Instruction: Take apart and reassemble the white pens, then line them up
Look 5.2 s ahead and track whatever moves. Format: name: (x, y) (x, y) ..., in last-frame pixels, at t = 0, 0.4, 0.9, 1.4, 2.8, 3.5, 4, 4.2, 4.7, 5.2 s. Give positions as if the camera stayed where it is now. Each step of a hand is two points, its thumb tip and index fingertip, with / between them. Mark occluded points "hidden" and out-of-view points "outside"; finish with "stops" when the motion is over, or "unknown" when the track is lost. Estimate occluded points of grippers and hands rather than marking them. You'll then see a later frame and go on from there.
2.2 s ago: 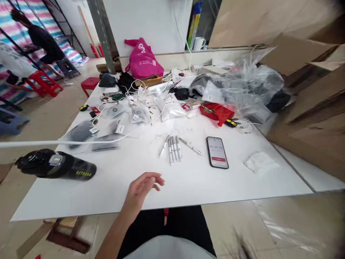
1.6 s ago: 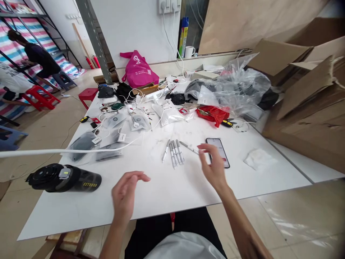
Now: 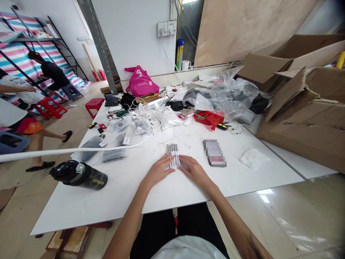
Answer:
white pen with grey cap: (168, 153) (167, 153) (167, 153) (166, 154) (167, 155) (158, 144) stops
left hand: (174, 171)/(175, 157) (181, 171)/(182, 152) (185, 166)/(186, 153) (163, 158)/(164, 149) (167, 155)/(166, 149) (158, 143)/(159, 141) (159, 144)/(159, 143) (160, 143)/(159, 142) (160, 141)/(159, 141) (161, 143)/(164, 144)
right hand: (179, 167)/(177, 158) (183, 166)/(179, 156) (215, 172)/(216, 164) (211, 165)/(218, 154) (193, 153)/(198, 143) (172, 159)/(171, 149) (169, 163)/(170, 150) (168, 155)/(169, 145) (175, 148)/(176, 142) (192, 139)/(197, 136)

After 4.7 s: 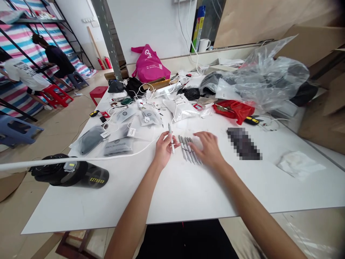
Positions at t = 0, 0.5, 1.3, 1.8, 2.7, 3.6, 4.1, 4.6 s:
white pen with grey cap: (171, 138) (174, 139) (181, 140) (181, 142) (182, 142) (179, 138) stops
black smartphone: (244, 144) (244, 144) (244, 144) (244, 144) (244, 144) (243, 143) (235, 137) (236, 136)
left hand: (173, 135)/(172, 135) (175, 138)/(178, 139) (177, 139)/(175, 140) (177, 138)/(179, 135) (172, 137)/(175, 134) (166, 135)/(166, 132) stops
right hand: (190, 145)/(192, 137) (211, 135)/(217, 131) (196, 140)/(191, 141) (188, 146)/(185, 148) (190, 146)/(186, 150) (238, 146)/(259, 148) (227, 135)/(240, 130) unknown

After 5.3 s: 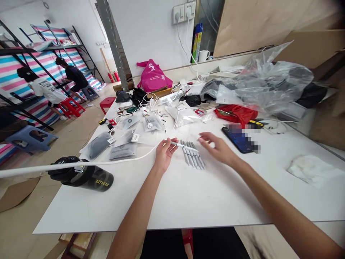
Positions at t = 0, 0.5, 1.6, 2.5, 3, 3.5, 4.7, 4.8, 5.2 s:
white pen with grey cap: (182, 146) (181, 145) (181, 144) (178, 142) (178, 142) (177, 142) (172, 144) (172, 144) (177, 145)
left hand: (171, 138)/(169, 143) (175, 140)/(176, 141) (181, 144)/(177, 142) (173, 139)/(170, 143) (169, 137)/(168, 141) (172, 139)/(171, 140) (176, 144)/(177, 142) (176, 144)/(177, 142) (177, 141)/(179, 143)
right hand: (200, 140)/(199, 137) (182, 147)/(184, 154) (185, 148)/(184, 146) (187, 144)/(187, 144) (190, 144)/(186, 144) (188, 145)/(185, 144) (209, 138)/(223, 132) (209, 137)/(220, 131) (217, 134)/(232, 128)

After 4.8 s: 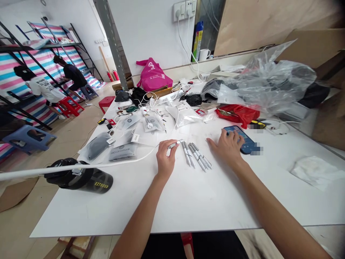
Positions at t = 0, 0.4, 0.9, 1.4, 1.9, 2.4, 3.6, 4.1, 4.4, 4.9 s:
white pen with grey cap: (173, 145) (179, 146) (178, 147) (179, 146) (174, 142) (177, 142) (180, 145) (182, 145) (182, 144) (181, 141)
left hand: (178, 145)/(178, 143) (178, 141)/(180, 144) (176, 142)/(178, 146) (178, 142)/(180, 144) (176, 141)/(177, 141) (171, 139)/(171, 140) (175, 141)/(174, 140) (176, 141)/(175, 138) (175, 141)/(173, 139) (173, 140)/(170, 139)
right hand: (210, 138)/(222, 131) (219, 135)/(234, 129) (226, 134)/(242, 132) (227, 136)/(244, 134) (183, 144)/(182, 148) (185, 147)/(183, 146) (184, 148)/(183, 147) (185, 146)/(184, 147) (184, 147)/(184, 146) (189, 140)/(188, 146)

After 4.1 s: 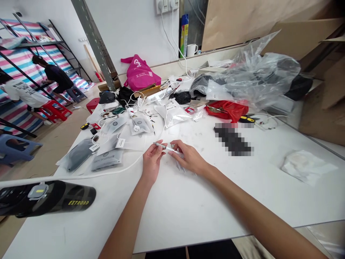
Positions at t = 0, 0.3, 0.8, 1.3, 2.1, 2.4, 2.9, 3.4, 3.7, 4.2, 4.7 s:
white pen with grey cap: (169, 149) (169, 148) (168, 145) (180, 151) (181, 144) (184, 143) (198, 136) (197, 138) (175, 147) (156, 155) (156, 155)
left hand: (162, 146)/(162, 142) (161, 145)/(160, 143) (158, 145)/(157, 143) (159, 145)/(159, 143) (177, 154)/(174, 149) (177, 155)/(176, 151) (155, 144)/(157, 144) (170, 150)/(167, 144) (165, 148)/(168, 148) (145, 142)/(152, 146) (145, 141)/(154, 144)
right hand: (172, 151)/(172, 151) (171, 151)/(172, 150) (174, 143)/(176, 150) (178, 141)/(175, 139) (186, 134)/(183, 140) (202, 126)/(188, 139) (211, 124)/(209, 134) (210, 126)/(207, 136) (190, 139)/(180, 146) (235, 159)/(238, 148) (235, 162)/(242, 146)

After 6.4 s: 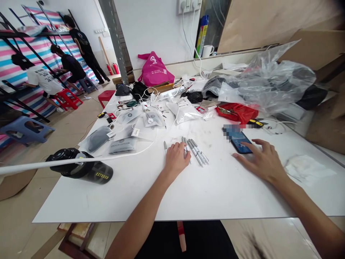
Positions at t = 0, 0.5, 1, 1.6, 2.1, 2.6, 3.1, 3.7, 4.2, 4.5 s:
white pen with grey cap: (183, 142) (182, 145) (181, 136) (175, 137) (175, 139) (185, 153) (183, 141) (184, 142) stops
left hand: (189, 152)/(189, 148) (181, 153)/(182, 148) (182, 139)/(179, 137) (168, 132)/(165, 127) (170, 132)/(167, 127) (190, 147)/(186, 150) (176, 135)/(173, 143) (180, 138)/(176, 134) (179, 137)/(176, 142) (178, 136)/(173, 142)
right hand: (236, 154)/(243, 142) (240, 155)/(249, 143) (240, 154)/(248, 146) (236, 153)/(244, 139) (236, 151)/(244, 141) (187, 144)/(187, 151) (191, 142)/(189, 147) (191, 141)/(191, 149) (188, 146)/(187, 145) (192, 145)/(190, 144)

